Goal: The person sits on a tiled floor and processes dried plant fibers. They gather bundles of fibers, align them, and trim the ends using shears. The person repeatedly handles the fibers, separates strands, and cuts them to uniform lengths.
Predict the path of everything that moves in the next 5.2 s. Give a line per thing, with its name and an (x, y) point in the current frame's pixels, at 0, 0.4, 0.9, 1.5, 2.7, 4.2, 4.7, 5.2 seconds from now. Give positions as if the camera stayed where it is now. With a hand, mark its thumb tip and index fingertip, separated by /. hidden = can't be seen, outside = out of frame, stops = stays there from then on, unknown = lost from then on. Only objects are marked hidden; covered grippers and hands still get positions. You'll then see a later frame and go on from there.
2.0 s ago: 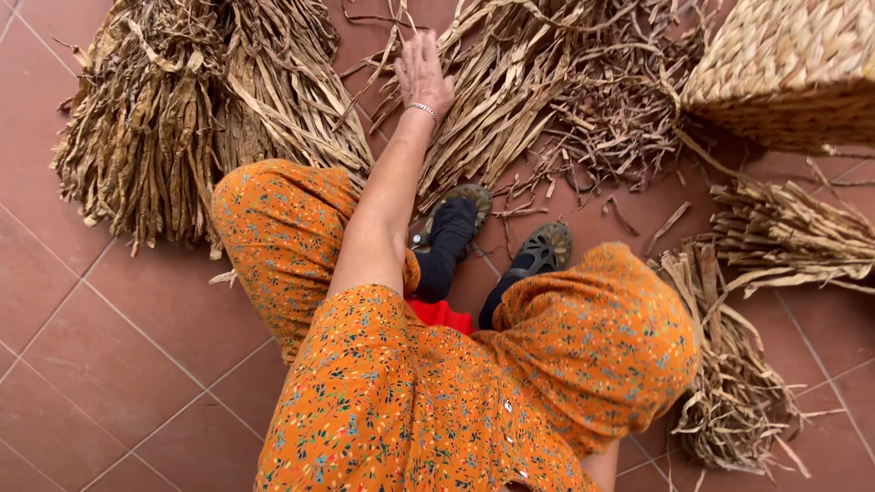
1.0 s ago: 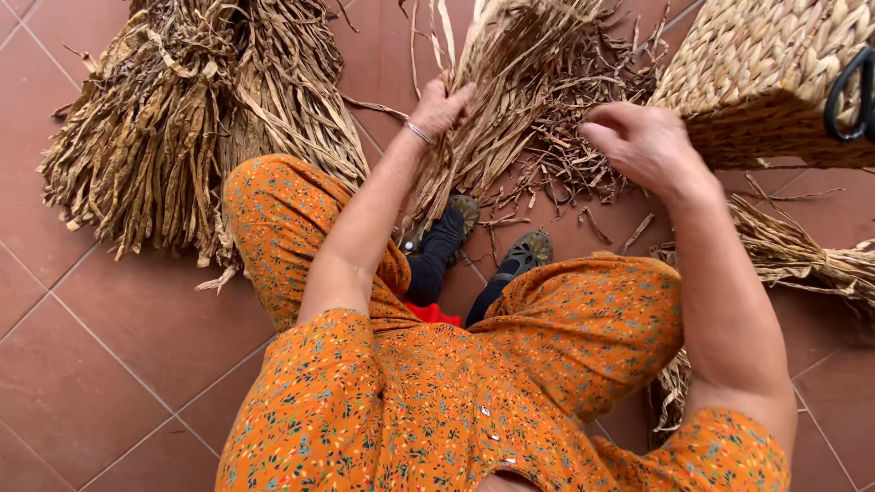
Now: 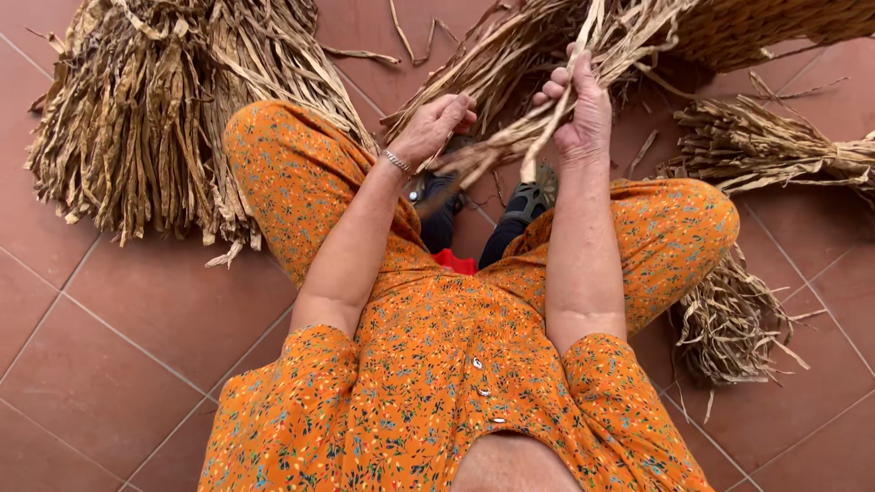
handful of long dried fibers: (581, 85) (630, 85) (720, 49) (742, 45) (635, 48) outside outside outside
loose sheaf of dried fibers: (481, 66) (481, 66) (502, 74) (453, 34) outside stops
left hand: (463, 98)/(473, 104) (491, 97)/(454, 40) (496, 109)/(496, 27) (463, 68)/(427, 19) (498, 96)/(512, 92) (566, 34)/(563, 36) (585, 20)/(575, 16) outside
right hand: (594, 50)/(575, 45) (625, 65)/(598, 60) (712, 64)/(671, 66) (740, 25)/outside (610, 29)/outside outside outside outside

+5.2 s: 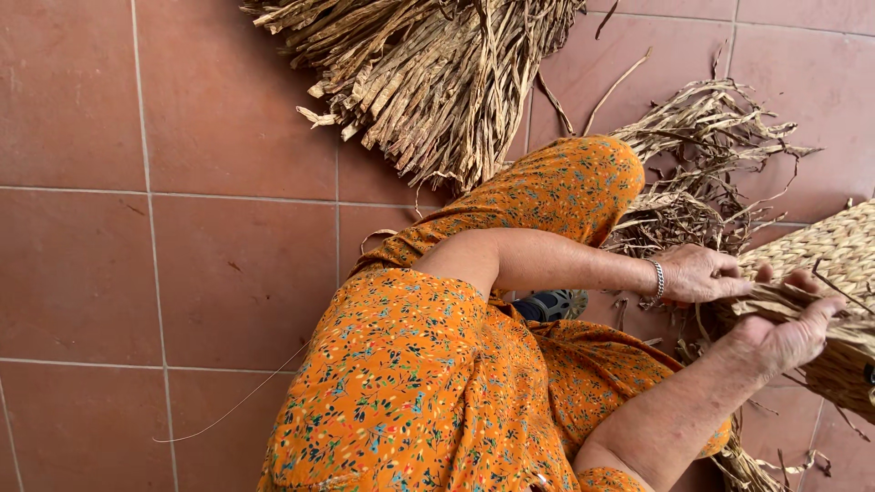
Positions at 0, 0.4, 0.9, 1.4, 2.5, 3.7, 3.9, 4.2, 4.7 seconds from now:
handful of long dried fibers: (800, 306) (791, 294) (762, 291) (730, 288) (664, 269) (654, 297) (630, 274) (616, 229) (625, 233)
left hand: (759, 294)/(746, 283) (751, 263)/(732, 272) (712, 296)/(701, 302) (675, 299)/(684, 276) (664, 277)/(664, 286) (582, 290)/(578, 290) (599, 280)/(588, 279) (647, 221)/(643, 226) (661, 214)/(666, 223)
right hand: (850, 306)/(825, 291) (819, 285)/(776, 274) (769, 274)/(747, 270) (728, 283)/(709, 262) (646, 277)/(626, 273) (790, 363)/(778, 354) (806, 382)/(804, 367) (689, 304)/(683, 298) (593, 292)/(592, 285)

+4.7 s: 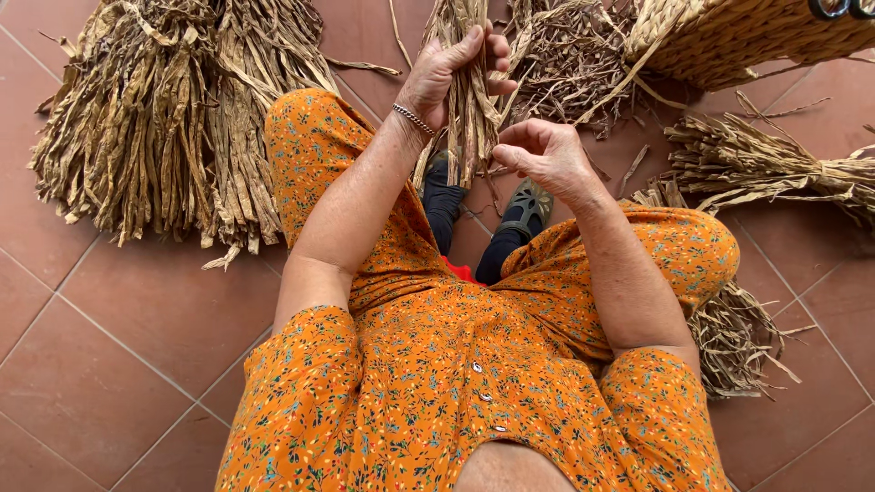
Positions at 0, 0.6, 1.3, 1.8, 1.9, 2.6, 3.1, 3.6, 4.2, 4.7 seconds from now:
handful of long dried fibers: (468, 75) (472, 73) (466, 67) (453, 63) (452, 62) (408, 53) (386, 56) (467, 76) (476, 69) (473, 50)
single thin dried fiber strand: hidden hidden (486, 102) (469, 109) (467, 109) (575, 107) (682, 52) (486, 90) hidden hidden
left hand: (472, 28)/(489, 30) (476, 30)/(494, 34) (468, 17)/(487, 12) (454, 9)/outside (455, 10)/(472, 5) (402, 1)/(414, 18) (385, 0)/(386, 18) (479, 44)/(501, 47) (511, 65)/(516, 57) (511, 70)/(516, 73)
right hand: (500, 149)/(499, 144) (495, 139)/(507, 120) (504, 137)/(513, 136) (483, 165)/(485, 144) (482, 166)/(483, 157) (688, 177)/(692, 165) (712, 153)/(715, 150) (512, 129)/(508, 129) (587, 123)/(533, 108) (522, 116)/(532, 92)

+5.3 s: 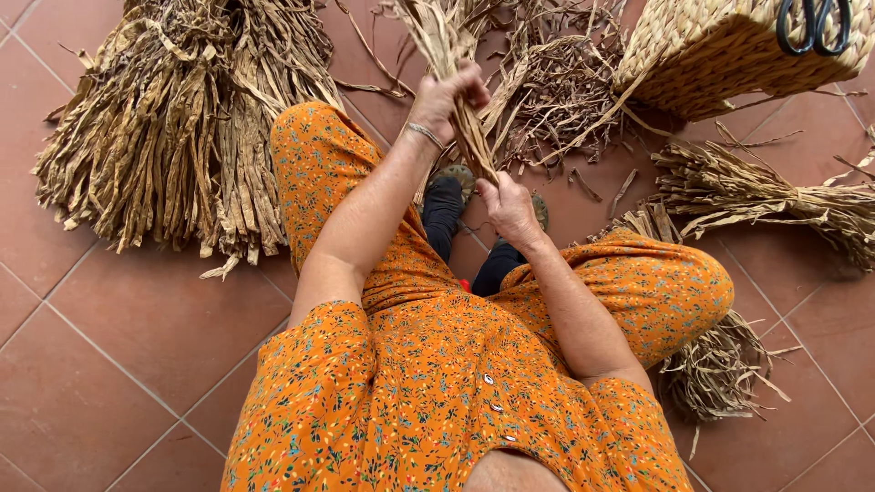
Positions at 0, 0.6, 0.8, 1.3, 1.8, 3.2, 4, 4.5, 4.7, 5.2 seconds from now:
handful of long dried fibers: (453, 82) (449, 89) (444, 88) (465, 75) (469, 46) (462, 23) (464, 18) (471, 21) stops
black-handled metal shears: (813, 19) (813, 19) (813, 19) (813, 19) (813, 19) (620, 58) (621, 85) (593, 103) (587, 107) (611, 86)
left hand: (471, 65)/(471, 71) (461, 36)/(455, 49) (450, 29)/(458, 37) (481, 27)/(492, 51) (503, 29)/(504, 38) (505, 12)/(501, 5) (513, 8)/outside (508, 44)/(513, 33) (510, 41)/(515, 32) (506, 56)/(507, 49)
right hand: (480, 183)/(483, 186) (473, 218)/(482, 218) (472, 219)/(482, 223) (470, 214)/(480, 212) (685, 62)/(684, 66) (612, 88)/(574, 59) (563, 125)/(610, 73) (554, 128)/(579, 101) (558, 126)/(568, 112) (590, 110)/(588, 76)

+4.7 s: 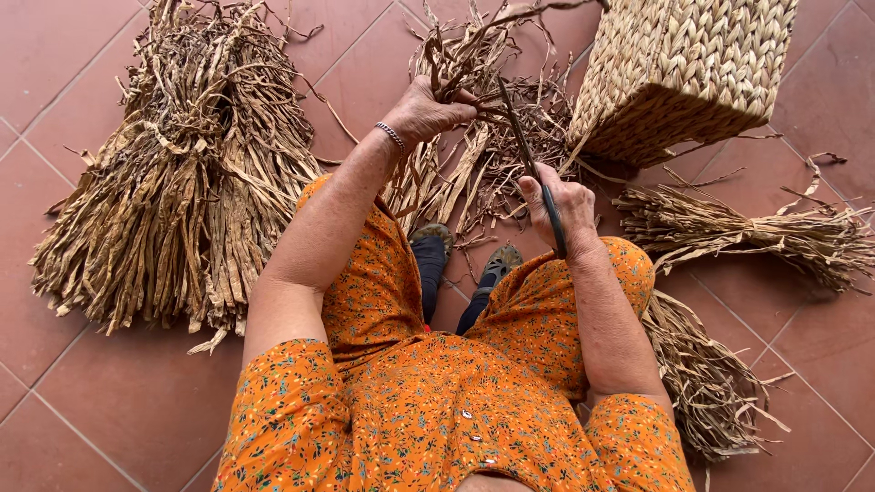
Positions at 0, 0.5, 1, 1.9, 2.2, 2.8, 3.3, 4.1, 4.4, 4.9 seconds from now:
handful of long dried fibers: (437, 98) (438, 103) (441, 124) (415, 156) (424, 153) (406, 112) (415, 126) (428, 120) (430, 120) (441, 126)
black-handled metal shears: (529, 161) (541, 143) (547, 141) (552, 155) (571, 150) (534, 160) (578, 139) (491, 171) (493, 168) (507, 147)
left hand: (473, 112)/(476, 104) (471, 124)/(472, 118) (479, 144)/(480, 136) (456, 192)/(451, 182) (456, 177)/(453, 170) (444, 128)/(448, 120) (446, 125)/(462, 121) (452, 129)/(473, 102) (447, 127)/(463, 119) (463, 138)/(463, 129)
right hand: (523, 178)/(532, 165) (546, 162)/(545, 134) (548, 163)/(536, 149) (559, 171)/(542, 155) (574, 164)/(554, 156) (572, 163)/(511, 155) (605, 144)/(552, 141) (540, 179)/(474, 188) (542, 174)/(475, 183) (538, 176)/(492, 156)

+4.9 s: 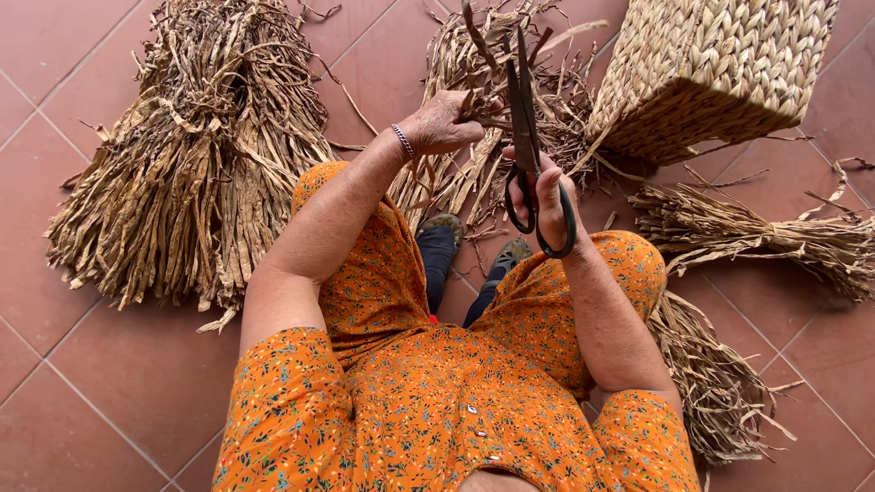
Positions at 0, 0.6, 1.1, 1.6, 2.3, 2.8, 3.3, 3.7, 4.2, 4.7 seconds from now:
handful of long dried fibers: (458, 116) (467, 128) (460, 115) (452, 120) (469, 113) (473, 109) (562, 209) (660, 398) (638, 374) (665, 359)
black-handled metal shears: (526, 142) (559, 129) (599, 130) (665, 100) (734, 60) (697, 135) hidden hidden hidden hidden
left hand: (479, 129)/(480, 120) (488, 142)/(498, 134) (490, 126)/(501, 125) (486, 105)/(499, 100) (494, 120)/(496, 127) (482, 85)/(487, 106) (578, 153)/(579, 138) (561, 227)/(580, 206) (538, 186)/(551, 175) (429, 155)/(433, 151)
right hand: (556, 172)/(509, 149) (567, 161)/(539, 132) (614, 160)/(569, 141) (634, 123)/(669, 107) (721, 80)/(753, 44) (516, 166)/(548, 116) (513, 225)/(518, 223) (665, 395)/(655, 375) (632, 360)/(602, 373) (595, 358)/(602, 368)

